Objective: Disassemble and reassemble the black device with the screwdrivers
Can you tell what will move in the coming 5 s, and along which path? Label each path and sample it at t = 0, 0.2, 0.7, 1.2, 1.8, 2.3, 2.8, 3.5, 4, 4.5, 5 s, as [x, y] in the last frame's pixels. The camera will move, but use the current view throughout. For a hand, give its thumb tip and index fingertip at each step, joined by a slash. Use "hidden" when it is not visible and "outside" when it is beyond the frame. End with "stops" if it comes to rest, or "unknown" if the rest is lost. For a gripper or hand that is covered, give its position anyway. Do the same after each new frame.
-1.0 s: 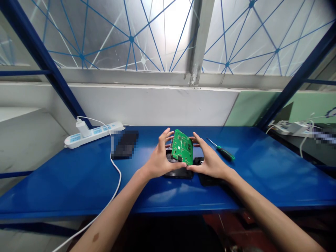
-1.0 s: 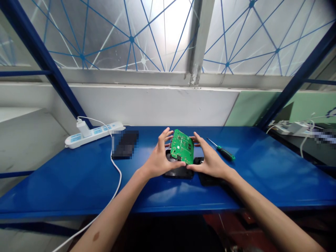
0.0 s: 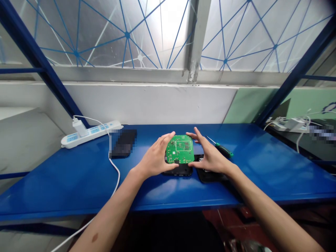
green circuit board: [180, 149] [180, 149] [181, 150] [179, 153] [178, 149] [181, 147] [179, 150] [176, 153] [177, 157] [178, 158] [178, 160]
left hand: [177, 165]/[175, 133] [177, 164]/[175, 133] [181, 164]/[183, 135] [183, 166]/[185, 136] [188, 168]/[171, 126] [181, 163]/[172, 127] [178, 165]/[177, 131] [177, 167]/[178, 134] [180, 179]/[177, 136] [176, 179]/[174, 139] [177, 183]/[175, 143]
right hand: [190, 164]/[195, 127] [190, 164]/[195, 128] [187, 165]/[192, 130] [184, 169]/[190, 132] [184, 174]/[187, 132] [189, 163]/[191, 129] [189, 165]/[190, 130] [195, 160]/[188, 134] [194, 164]/[188, 135] [194, 165]/[187, 136] [194, 167]/[188, 136]

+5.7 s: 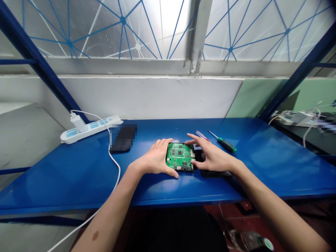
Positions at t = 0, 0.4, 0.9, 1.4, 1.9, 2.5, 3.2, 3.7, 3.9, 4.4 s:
green circuit board: [180, 156] [178, 159] [178, 159] [176, 163] stops
black device cover with white label: [213, 173] [213, 173] [213, 173] [213, 173] [214, 166] [203, 151] [181, 143] stops
left hand: [179, 178]/[176, 141] [180, 179]/[176, 151] [180, 178]/[175, 151] [175, 179]/[173, 151] [176, 178]/[172, 152] [179, 165]/[172, 136] [177, 160]/[175, 125] [176, 157]/[171, 125] stops
right hand: [194, 162]/[187, 134] [194, 162]/[185, 137] [193, 161]/[183, 141] [200, 152]/[197, 132] [220, 182]/[210, 141] [203, 167]/[204, 126] [180, 159]/[183, 122] [185, 157]/[187, 123] stops

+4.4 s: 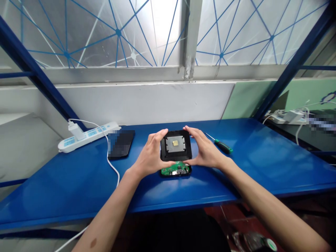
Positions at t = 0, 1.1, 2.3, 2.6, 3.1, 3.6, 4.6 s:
black device cover with white label: [176, 146] [181, 150] [176, 149] [176, 149] [176, 154] [175, 157] [175, 160]
left hand: [175, 161]/[169, 130] [188, 166]/[184, 126] [174, 165]/[173, 132] [174, 166]/[173, 133] [174, 172]/[173, 137] [174, 176]/[174, 144] [174, 184]/[171, 145]
right hand: [184, 160]/[185, 127] [183, 177]/[184, 126] [185, 166]/[185, 127] [185, 166]/[184, 127] [185, 173]/[180, 133] [186, 176]/[179, 138] [186, 179]/[178, 142]

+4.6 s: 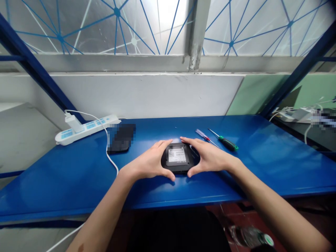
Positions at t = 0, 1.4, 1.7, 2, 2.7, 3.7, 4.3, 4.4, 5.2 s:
screwdriver with clear and red handle: [207, 138] [207, 138] [202, 134] [199, 131] [204, 126] [201, 128] [199, 131] [199, 131] [200, 129]
left hand: [176, 181]/[173, 140] [173, 174]/[174, 148] [175, 176]/[176, 148] [180, 178]/[180, 149] [180, 180]/[181, 151] stops
right hand: [189, 176]/[181, 138] [186, 176]/[179, 142] [195, 133]/[195, 125] [199, 133]/[199, 131] [207, 122]/[208, 111] [206, 120]/[209, 113] [202, 124]/[204, 116] [202, 124]/[204, 116] [203, 123]/[206, 115]

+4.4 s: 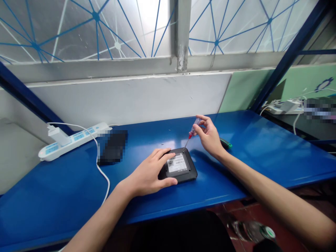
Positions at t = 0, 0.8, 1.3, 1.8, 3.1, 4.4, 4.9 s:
screwdriver with clear and red handle: [192, 133] [193, 130] [185, 128] [181, 129] [190, 136] [189, 146] [189, 137]
left hand: [177, 182]/[176, 155] [178, 183]/[176, 155] [179, 194]/[177, 155] [179, 192]/[178, 155] [176, 187]/[173, 150] stops
right hand: [194, 125]/[196, 117] [195, 124]/[198, 115] [190, 129]/[194, 126] [185, 131]/[186, 129] [194, 123]/[194, 119] [187, 133]/[185, 129] [193, 125]/[192, 119]

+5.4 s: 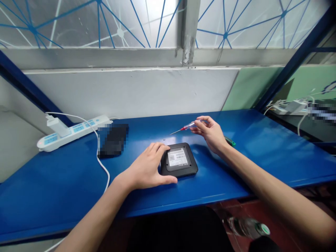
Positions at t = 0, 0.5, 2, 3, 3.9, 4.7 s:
screwdriver with clear and red handle: [184, 129] [177, 132] [179, 144] [178, 145] [190, 133] [195, 131]
right hand: [195, 122]/[198, 120] [185, 128]/[189, 126] [186, 133]/[185, 129] [185, 134]/[184, 130] [195, 121]/[196, 118] [200, 119]/[200, 113]

